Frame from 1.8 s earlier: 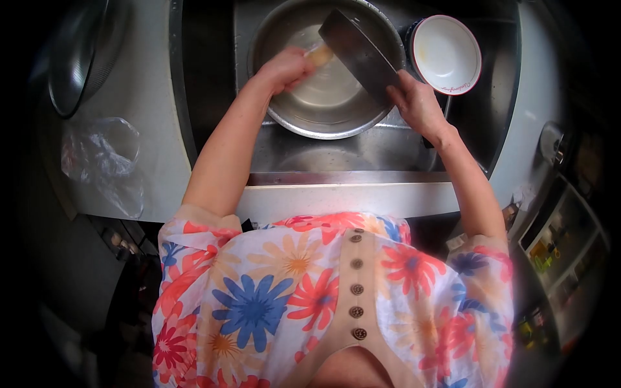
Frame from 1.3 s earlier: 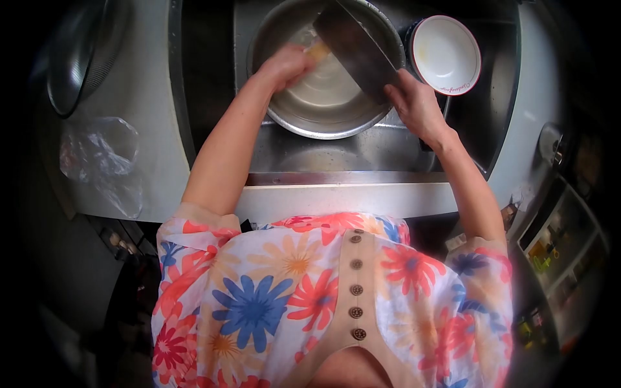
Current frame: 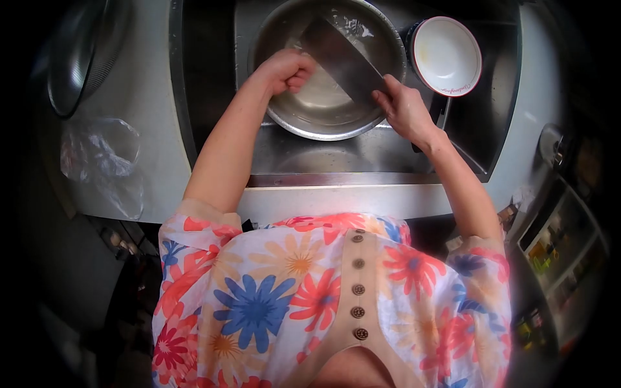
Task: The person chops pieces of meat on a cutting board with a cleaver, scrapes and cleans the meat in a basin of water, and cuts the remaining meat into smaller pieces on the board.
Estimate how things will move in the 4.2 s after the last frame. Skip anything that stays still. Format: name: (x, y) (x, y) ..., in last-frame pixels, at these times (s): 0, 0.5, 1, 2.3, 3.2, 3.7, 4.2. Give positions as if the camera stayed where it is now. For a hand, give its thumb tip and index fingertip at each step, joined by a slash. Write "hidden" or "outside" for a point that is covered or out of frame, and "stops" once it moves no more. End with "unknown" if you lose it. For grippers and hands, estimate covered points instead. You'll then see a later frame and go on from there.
steel cleaver: (344, 60) (348, 55) (385, 62) (466, 278) (473, 270) (469, 271) (473, 267)
small pale meat piece: (311, 51) (309, 55) (333, 47) (475, 262) (472, 258) (472, 262) (473, 257)
left hand: (311, 71)/(303, 67) (311, 66)/(306, 64) (331, 56)/(324, 63) (461, 267)/(476, 266) (466, 263)/(471, 266) (464, 268)/(473, 270) (470, 261)/(472, 262)
right hand: (375, 93)/(387, 95) (377, 89)/(388, 91) (409, 101)/(416, 104) (449, 294)/(445, 296) (458, 291)/(461, 289) (454, 291)/(458, 291) (460, 288)/(463, 288)

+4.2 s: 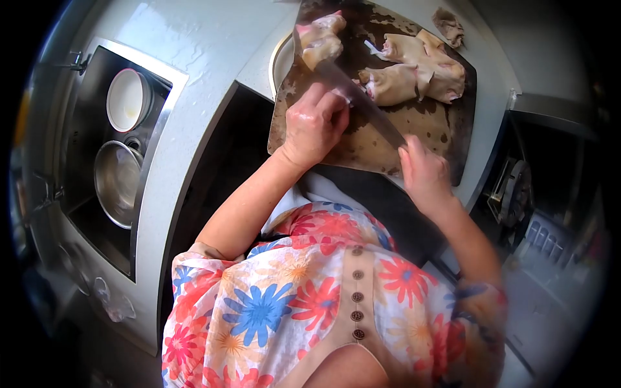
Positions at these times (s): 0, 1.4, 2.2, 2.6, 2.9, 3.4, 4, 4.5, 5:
steel cleaver: (361, 103) (377, 97) (412, 95) (372, 68) (358, 78) (331, 57) (355, 68) (333, 91) (314, 84)
small pale meat piece: (341, 96) (336, 96) hidden hidden hidden (345, 59) stops
skin-covered meat joint: (321, 48) (321, 48) (338, 23) (329, 66) (325, 87) (305, 73) (299, 77) (311, 101) (302, 92)
left hand: (342, 107)/(340, 105) (326, 111)/(324, 84) (324, 55)/(324, 34) (315, 73)/(318, 53) (319, 95)/(330, 72) (309, 80)/(307, 58) (295, 100)/(287, 73) (315, 107)/(306, 89) (310, 113)/(307, 96)
right hand: (401, 149)/(406, 142) (408, 149)/(417, 150) (426, 151)/(430, 154) (398, 123)/(406, 124) (391, 129)/(398, 125) (369, 105)/(374, 98) (381, 128)/(392, 127) (379, 136)/(386, 132) (367, 133)/(365, 123)

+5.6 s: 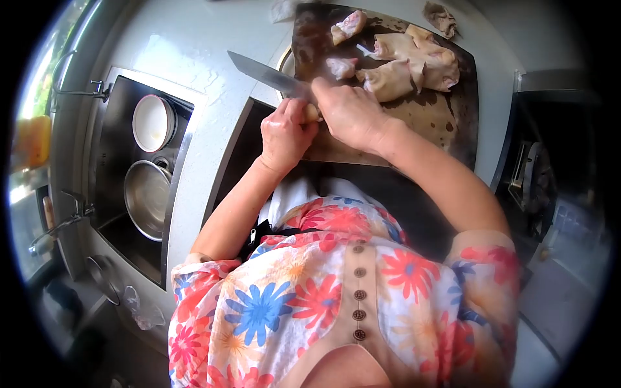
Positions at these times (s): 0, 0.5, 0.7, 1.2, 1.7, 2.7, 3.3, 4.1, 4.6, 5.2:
steel cleaver: (274, 78) (299, 79) (337, 86) (348, 84) (308, 89) (432, 98) (371, 77) (177, 157) (130, 203) (130, 209)
skin-covered meat joint: (310, 113) (318, 119) (310, 104) (310, 106) (335, 137) (358, 69) (344, 103) (163, 189) (146, 214) (134, 221)
pink meat chunk: hidden hidden (298, 83) (314, 40) (314, 40) (314, 40) (314, 40) (314, 40) (314, 40) hidden
left hand: (312, 120)/(305, 106) (324, 123)/(317, 111) (307, 86)/(304, 82) (301, 117)/(292, 97) (335, 145)/(336, 131) (353, 62)/(360, 54) (344, 97)/(356, 95) (168, 197)/(176, 185) (155, 216)/(152, 212) (140, 220)/(140, 218)
right hand: (331, 108)/(329, 98) (339, 107)/(348, 99) (377, 119)/(387, 114) (381, 133)/(391, 131) (351, 124)/(359, 117) (440, 143)/(438, 146) (406, 130)/(405, 126) (211, 185)/(209, 173) (138, 202)/(142, 199) (138, 208)/(141, 203)

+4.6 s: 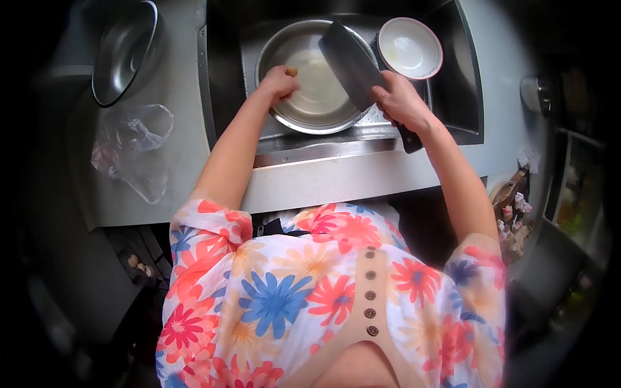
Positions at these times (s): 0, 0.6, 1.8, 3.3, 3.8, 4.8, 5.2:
steel cleaver: (353, 66) (321, 57) (319, 54) (319, 59) (324, 50) (312, 55) (310, 51)
left hand: (298, 89)/(298, 81) (299, 75)/(300, 73) (302, 82)/(301, 85) (299, 80)/(301, 78) stops
right hand: (376, 90)/(378, 93) (349, 81)/(358, 85) (351, 82)/(360, 83) (355, 82)/(365, 81) (357, 77)/(365, 78) (350, 80)/(360, 81) (346, 77)/(356, 78)

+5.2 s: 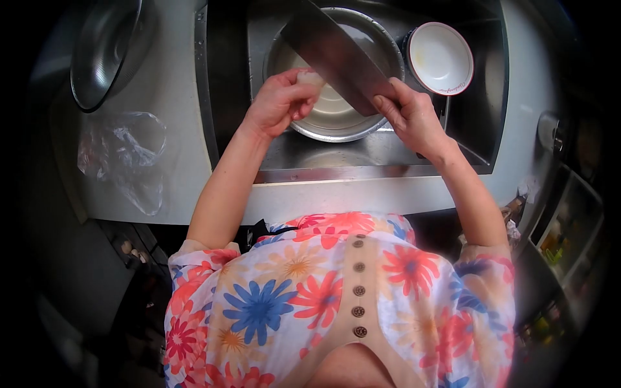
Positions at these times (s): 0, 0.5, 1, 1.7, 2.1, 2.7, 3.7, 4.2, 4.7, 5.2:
steel cleaver: (338, 58) (332, 58) (337, 58) (330, 60) (349, 59) (347, 55) (337, 60) (336, 63) (354, 51) (348, 54)
skin-covered meat joint: (310, 79) (309, 81) (316, 83) (317, 89) (308, 67) (315, 63) (309, 73) (311, 77) (309, 66) (312, 71)
left hand: (315, 86)/(321, 75) (310, 86)/(314, 91) (304, 78)/(300, 93) (303, 76)/(302, 86) (314, 71)/(314, 73) (309, 63)/(313, 64) (313, 82)/(316, 81) (314, 86)/(316, 85) (308, 74)/(319, 70) (320, 78)/(324, 72)
right hand: (376, 99)/(387, 101) (373, 101)/(383, 101) (373, 97)/(384, 98) (370, 101)/(382, 101) (375, 83)/(383, 84) (375, 89)/(386, 92) (374, 94)/(384, 96) (374, 97)/(385, 98) (379, 87)/(390, 93) (371, 93)/(375, 96)

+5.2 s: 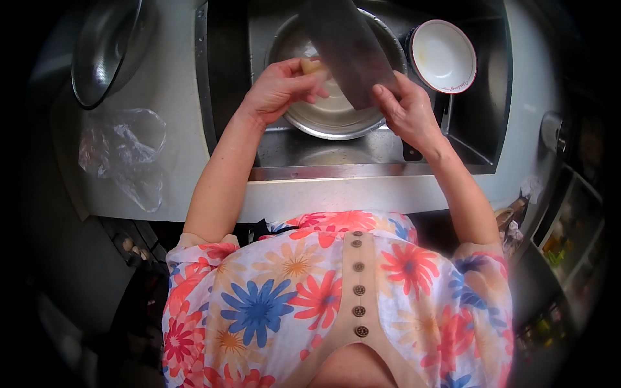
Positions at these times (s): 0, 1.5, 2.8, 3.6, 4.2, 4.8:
skin-covered meat joint: (312, 67) (326, 76) (319, 72) (325, 74) (323, 88) (321, 83)
left hand: (320, 75)/(325, 68) (328, 88)/(335, 82) (324, 81)/(331, 78) (319, 78)/(334, 79) (317, 78)/(318, 92) (324, 92)/(326, 88)
right hand: (372, 89)/(377, 92) (384, 90)/(389, 90) (376, 90)/(378, 93) (384, 92)/(390, 93) (379, 98)/(388, 97) (386, 81)/(396, 87)

